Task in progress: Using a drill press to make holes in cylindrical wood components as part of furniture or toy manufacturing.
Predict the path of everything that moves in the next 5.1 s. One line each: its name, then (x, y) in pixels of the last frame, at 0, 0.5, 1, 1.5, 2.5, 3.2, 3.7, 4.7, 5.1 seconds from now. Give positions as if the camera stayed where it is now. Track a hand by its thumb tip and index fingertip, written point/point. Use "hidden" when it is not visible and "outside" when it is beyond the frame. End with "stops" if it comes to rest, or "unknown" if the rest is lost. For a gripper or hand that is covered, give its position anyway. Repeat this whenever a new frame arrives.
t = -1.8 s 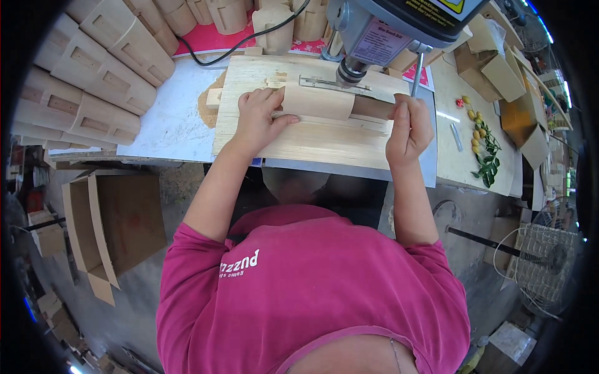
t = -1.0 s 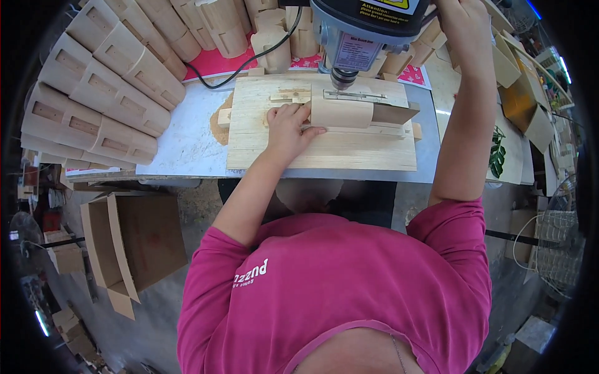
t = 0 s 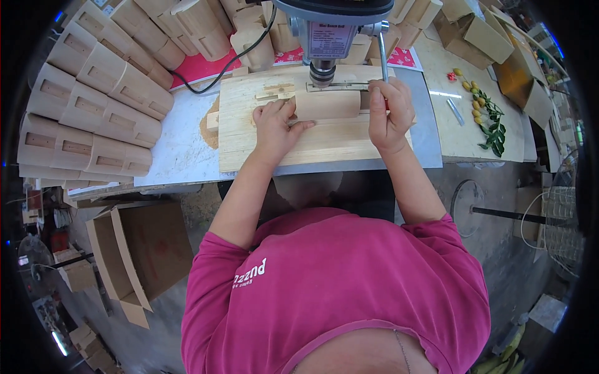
slotted wooden cylinder: (328, 102) (325, 102) (323, 128) (224, 163) (161, 191) (45, 251) (20, 203) (30, 166) (30, 165)
wooden drilling jig with metal guide: (365, 103) (373, 100) (373, 130) (340, 183) (341, 153) (356, 125) (360, 123) stops
drill press feed lever with red knob: (384, 64) outside outside outside hidden hidden hidden hidden hidden
left hand: (311, 125)/(301, 103) (309, 125)/(299, 103) (302, 151)/(293, 131) (196, 148)/(204, 154) (191, 223)/(155, 196) (56, 250)/(44, 255) unknown
right hand: (375, 91)/(375, 84) outside (379, 124)/(380, 110) (360, 166)/(362, 160) (387, 147)/(385, 133) (390, 136)/(392, 115) (392, 133)/(396, 111) (393, 134)/(397, 115) (392, 136)/(394, 120)

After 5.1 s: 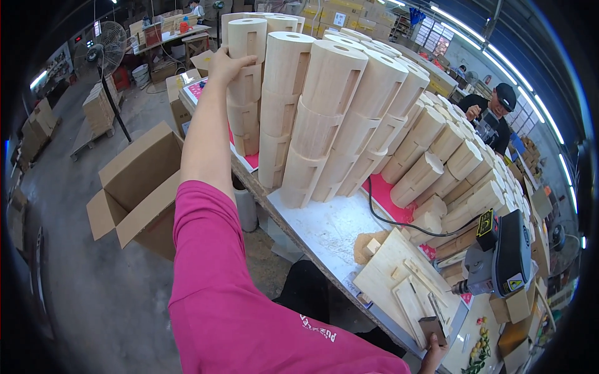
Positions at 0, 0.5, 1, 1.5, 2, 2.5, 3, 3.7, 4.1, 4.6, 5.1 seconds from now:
left hand: (257, 60)/(235, 51) (256, 63)/(233, 51) (260, 78)/(230, 59) (258, 78)/(228, 58) (254, 103)/(235, 85) (257, 96)/(231, 89) (257, 96)/(230, 87) (264, 131)/(234, 114) stops

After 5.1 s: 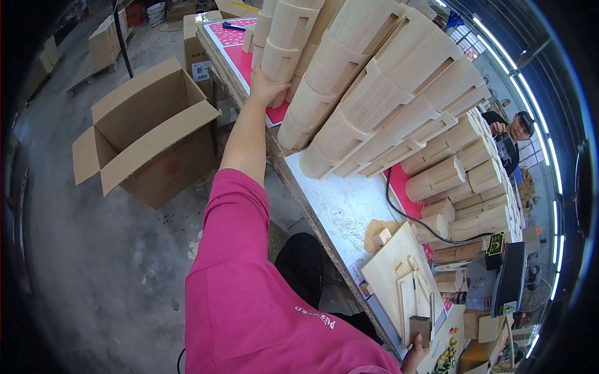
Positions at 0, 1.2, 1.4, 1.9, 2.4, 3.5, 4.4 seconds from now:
slotted wooden cylinder: (431, 229) (431, 229) (431, 229) (431, 229) (431, 229) (415, 216) (427, 222)
wooden drilling jig with metal guide: (416, 313) (412, 310) (413, 311) (409, 312) (406, 310) (396, 324) (397, 325)
left hand: (288, 85)/(261, 64) (286, 87)/(259, 66) (288, 79)/(256, 59) (314, 10)/outside outside (413, 216)/(420, 199) (424, 227)/(433, 209)
right hand: (418, 336)/(423, 330) (416, 334)/(422, 327) (417, 335)/(422, 328) (414, 335)/(420, 329) (411, 333)/(418, 328) (400, 340)/(407, 338) (402, 342)/(408, 338)

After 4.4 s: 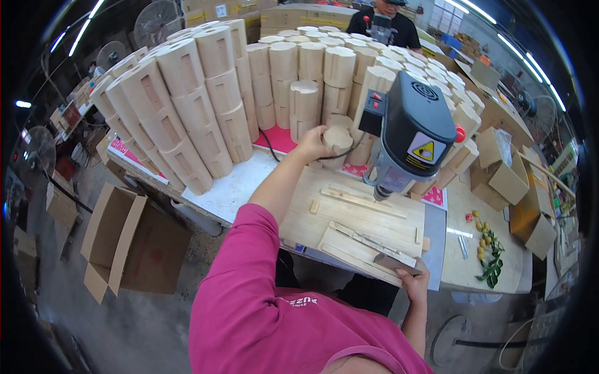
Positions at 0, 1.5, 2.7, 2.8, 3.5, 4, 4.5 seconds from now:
slotted wooden cylinder: (335, 147) (312, 229) (341, 229) (344, 230) (366, 212) (353, 207) (353, 208)
wooden drilling jig with metal guide: (378, 256) (378, 247) (381, 243) (382, 244) (399, 227) (388, 220) (389, 220)
left hand: (332, 154)/(329, 133) (335, 229)/(339, 219) (311, 181)/(317, 183) (325, 230)/(323, 218) (344, 234)/(346, 203) (334, 227)/(334, 205) (334, 228)/(334, 209)
right hand: (398, 270)/(404, 261) (399, 249)/(407, 237) (398, 248)/(408, 236) (399, 249)/(409, 237) (403, 231)/(413, 223) (393, 222)/(405, 213) (444, 186)/(448, 174)

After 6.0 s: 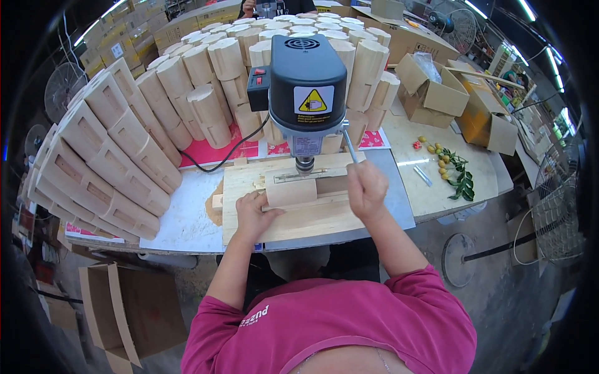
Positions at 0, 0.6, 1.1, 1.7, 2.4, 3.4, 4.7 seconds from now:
slotted wooden cylinder: (291, 189) (312, 182) (313, 183) (311, 184) (306, 208) (259, 232) (296, 185)
wooden drilling jig with metal guide: (329, 186) (351, 180) (346, 182) (350, 182) (347, 211) (329, 228) (332, 183)
drill press feed lever with red knob: (352, 151) (358, 92) (353, 148) (356, 93) (354, 86) stops
left hand: (281, 214)/(274, 199) (300, 207)/(291, 192) (300, 210)/(293, 189) (299, 209)/(291, 188) (288, 233)/(279, 220) (232, 213)/(239, 223) (286, 211)/(273, 187)
right hand: (350, 165)/(351, 165) (356, 61)/(359, 68) (351, 169)/(349, 170) (355, 65)/(356, 67) (368, 203)/(368, 193) (364, 219)/(362, 209) (340, 181)/(345, 167)

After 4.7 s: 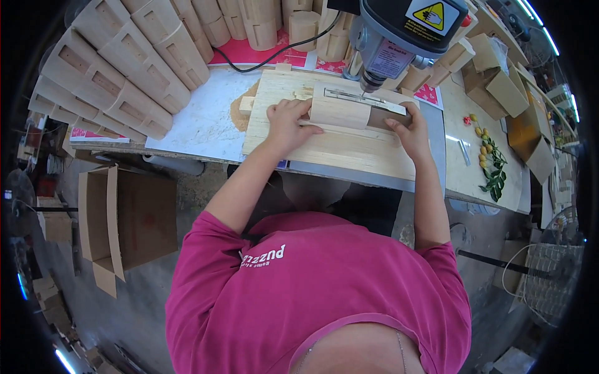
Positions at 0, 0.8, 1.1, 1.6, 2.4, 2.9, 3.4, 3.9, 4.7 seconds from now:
slotted wooden cylinder: (340, 108) (339, 109) (338, 109) (341, 108) (359, 111) (359, 112) (356, 114) (355, 112) (266, 145)
wooden drilling jig with metal guide: (380, 119) (381, 121) (380, 121) (381, 120) (399, 125) (393, 122) (395, 126) (396, 124) (362, 190)
drill press feed lever with red knob: (459, 28) (456, 43) (437, 75) (422, 90) (452, 47) (425, 89) (451, 65) (452, 30) (452, 30)
left hand: (322, 133)/(315, 103) (316, 132)/(315, 110) (315, 132)/(313, 109) (317, 133)/(312, 110) (336, 134)/(336, 108) (336, 134)/(336, 108) (333, 136)/(333, 111) (335, 134)/(331, 117) (237, 121)/(240, 137)
right hand: (388, 120)/(397, 108) (464, 10)/(457, 14) (446, 84)/(445, 85) (409, 111)/(408, 106) (466, 18)/(460, 31) (415, 112)/(413, 111) (452, 48)/(454, 50) (404, 110)/(407, 97) (396, 184)/(398, 172)

